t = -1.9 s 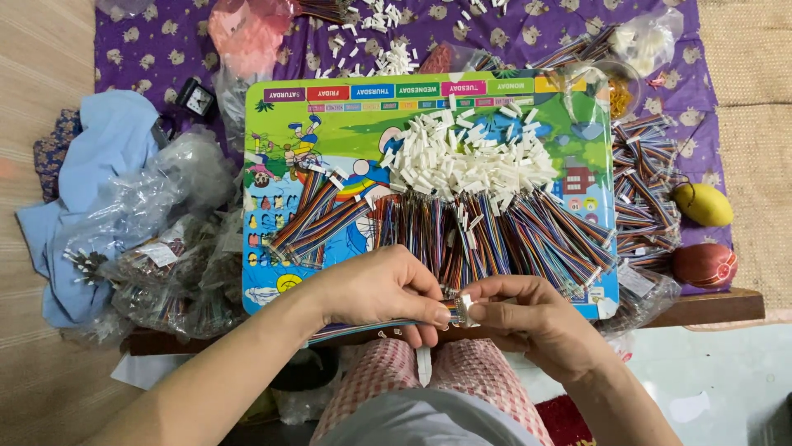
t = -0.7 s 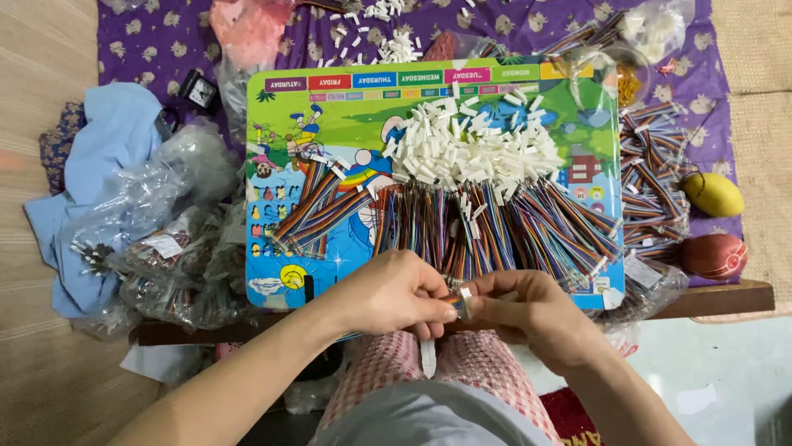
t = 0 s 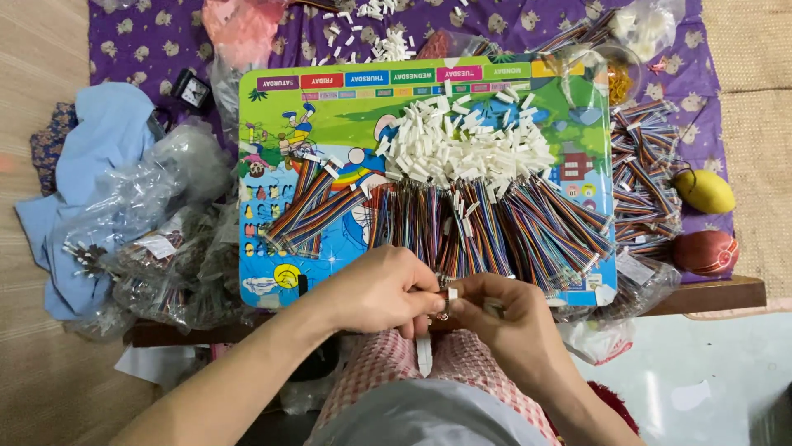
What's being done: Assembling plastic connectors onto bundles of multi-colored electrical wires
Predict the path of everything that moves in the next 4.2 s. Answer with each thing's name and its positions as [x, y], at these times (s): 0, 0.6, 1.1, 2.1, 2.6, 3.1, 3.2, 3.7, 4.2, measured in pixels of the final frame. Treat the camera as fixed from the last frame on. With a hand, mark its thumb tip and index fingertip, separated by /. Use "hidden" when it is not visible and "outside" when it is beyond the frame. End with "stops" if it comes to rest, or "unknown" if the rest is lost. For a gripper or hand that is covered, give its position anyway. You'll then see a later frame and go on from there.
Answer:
multi-colored wire bundle: [394, 305] [389, 293] [312, 211] stops
multi-colored wire bundle: hidden hidden hidden [448, 258] [426, 326] [419, 332] stops
white plastic connector: [452, 299] [439, 279] [348, 177] stops
left hand: [440, 305]/[429, 327] [435, 287]/[425, 314] [388, 215]/[389, 195] [457, 219]/[467, 239] [479, 285]/[465, 305] [471, 293]/[477, 298] [471, 293]/[478, 295] [466, 292]/[474, 291] [460, 293]/[477, 281]
right hand: [447, 305]/[446, 301] [441, 289]/[438, 286] [491, 280]/[514, 270] [450, 340]/[485, 359] [477, 247]/[515, 293] [479, 257]/[501, 306] [484, 259]/[498, 304] [474, 256]/[499, 303] [463, 266]/[480, 308]

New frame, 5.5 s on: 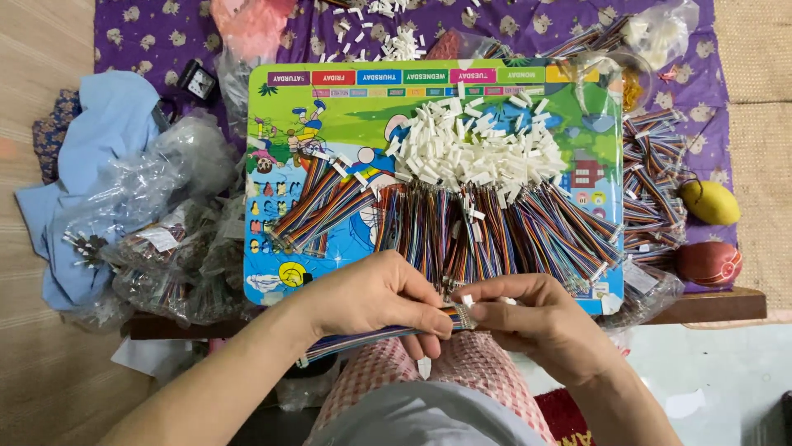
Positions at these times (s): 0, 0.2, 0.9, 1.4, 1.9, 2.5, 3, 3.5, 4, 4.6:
multi-colored wire bundle: [381, 333] [377, 330] [381, 328] [381, 322] [379, 316] [378, 327] [379, 323] [358, 300] [389, 307] [326, 211]
white plastic connector: [467, 305] [469, 313] [472, 314] [471, 309] [466, 305] [457, 311] [455, 320] [428, 287] [446, 294] [355, 185]
left hand: [450, 327]/[446, 340] [452, 329]/[440, 343] [452, 329]/[436, 345] [449, 327]/[434, 339] [448, 322]/[433, 332] [444, 330]/[424, 338] [437, 326]/[422, 348] [406, 288]/[399, 303] [433, 300]/[407, 315] [356, 206]/[346, 173]
right hand: [473, 312]/[459, 299] [474, 317]/[459, 302] [475, 317]/[459, 300] [475, 314]/[459, 297] [468, 313]/[456, 299] [449, 315]/[446, 313] [449, 320]/[448, 312] [451, 301]/[450, 299] [444, 307]/[438, 322] [551, 298]/[561, 298]

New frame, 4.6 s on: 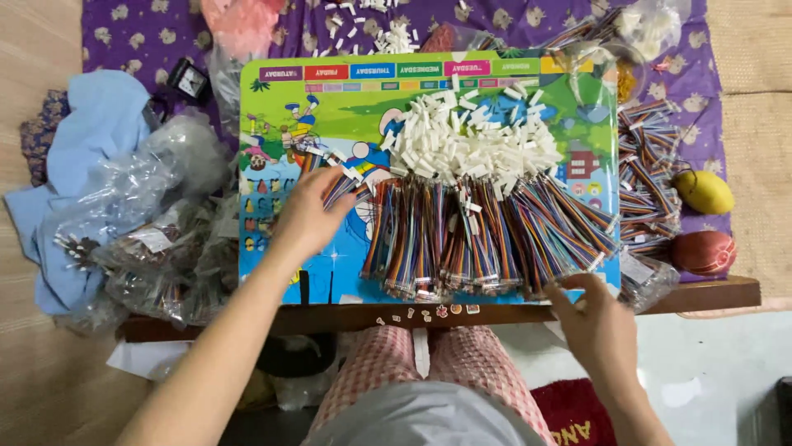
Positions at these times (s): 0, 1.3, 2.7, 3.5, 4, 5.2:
multi-colored wire bundle: hidden [446, 250] [437, 346] [421, 326] [401, 327] [395, 322]
white plastic connector: hidden hidden hidden [473, 298] [483, 306] [474, 314]
left hand: [352, 198]/[341, 165] [470, 263]/[478, 284] [496, 305]/[491, 321] [472, 318]/[473, 328] [465, 320]/[460, 333] [456, 328]/[448, 331]
right hand: [549, 287]/[559, 287] [471, 318]/[489, 350] [488, 266]/[518, 318] [480, 311]/[470, 311] [491, 314]/[479, 299] [475, 320]/[473, 315]

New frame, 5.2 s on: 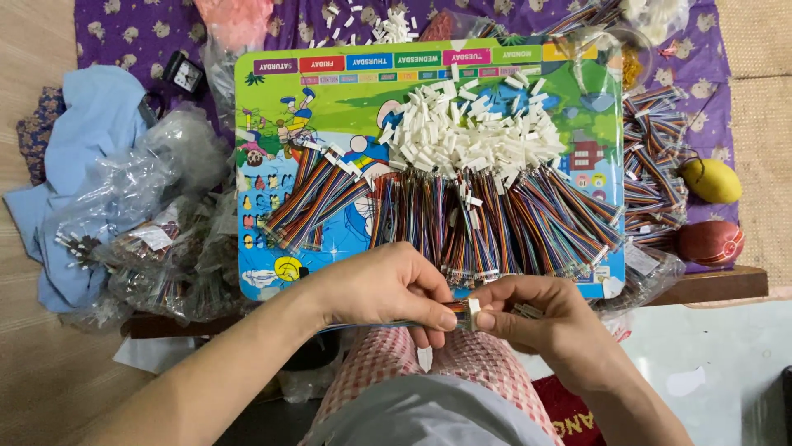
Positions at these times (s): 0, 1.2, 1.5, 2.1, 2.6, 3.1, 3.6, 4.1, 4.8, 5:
multi-colored wire bundle: [394, 322] [407, 297] [403, 304] [408, 310] [405, 303] [415, 293] [397, 310] [303, 207] [286, 218] [286, 218]
multi-colored wire bundle: hidden hidden hidden hidden hidden hidden hidden hidden [452, 261] [428, 267]
white plastic connector: [474, 312] [472, 297] [472, 297] [477, 301] [469, 297] [468, 289] [456, 304] [331, 173] [337, 163] [337, 163]
left hand: [455, 328]/[447, 332] [451, 285]/[450, 305] [450, 280]/[447, 302] [451, 288]/[447, 307] [450, 299]/[446, 317] [450, 300]/[422, 318] [436, 305]/[424, 320] [314, 190]/[319, 181] [444, 304]/[444, 318] [437, 318]/[416, 340]
right hand: [476, 319]/[473, 313] [468, 305]/[471, 306] [474, 305]/[473, 304] [477, 307]/[474, 302] [465, 304]/[471, 308] [467, 299]/[469, 293] [459, 311]/[462, 309] [493, 285]/[502, 284] [446, 315]/[448, 335] [425, 328]/[452, 368]

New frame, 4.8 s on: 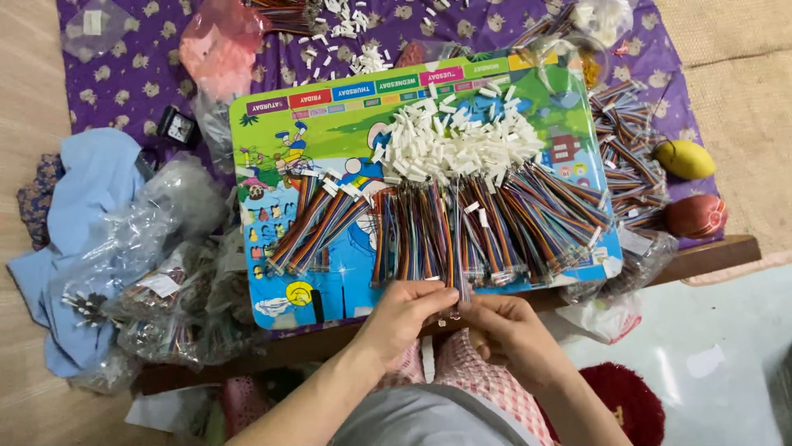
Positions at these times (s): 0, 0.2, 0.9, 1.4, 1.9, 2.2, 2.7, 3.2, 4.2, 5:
multi-colored wire bundle: [459, 254] [438, 261] [424, 273] [474, 282] [472, 295] [488, 277] [493, 259] [472, 268] [473, 243] [519, 329]
left hand: [458, 295]/[460, 308] [454, 307]/[438, 329] [451, 317]/[464, 319] [493, 277]/[516, 287] [396, 239]/[448, 237] [462, 243]/[503, 239] [492, 252]/[508, 244] [436, 211]/[450, 211] [458, 190]/[469, 182] [557, 271]/[557, 281]
right hand: [461, 307]/[466, 325] [444, 321]/[475, 354] [445, 335]/[435, 357] [506, 338]/[536, 365] [535, 340]/[537, 363] [531, 309]/[540, 333] [534, 298]/[553, 314] [510, 301]/[516, 320] [516, 313]/[548, 339] [545, 228]/[601, 270]

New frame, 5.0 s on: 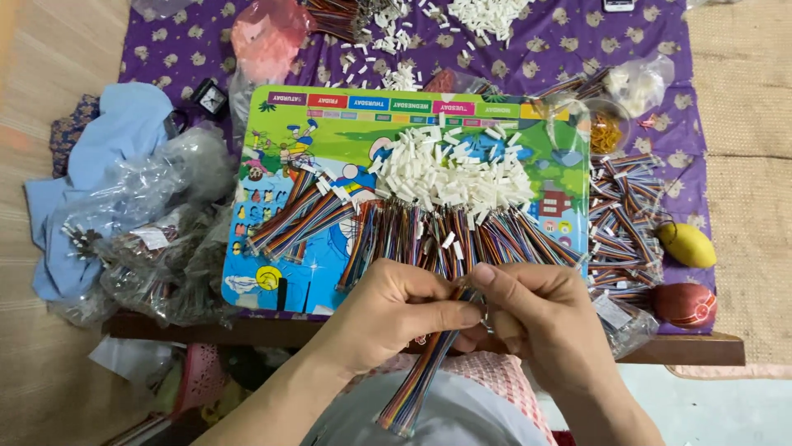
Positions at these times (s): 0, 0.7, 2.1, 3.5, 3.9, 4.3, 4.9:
multi-colored wire bundle: [428, 359] [429, 365] [421, 344] [391, 352] [377, 343] [375, 343] [370, 346]
white plastic connector: hidden hidden [461, 283] [453, 320] [462, 323] [460, 324] [459, 329]
left hand: [476, 314]/[476, 323] [479, 317]/[476, 332] [459, 309]/[474, 305] [452, 348]/[453, 360] [445, 339]/[442, 352] [447, 338]/[439, 352] [444, 345]/[429, 356]
right hand: [480, 271]/[520, 324] [484, 274]/[465, 303] [471, 286]/[454, 260] [455, 335]/[455, 359] [472, 333]/[460, 319] [472, 332]/[457, 319] [467, 336]/[457, 325]

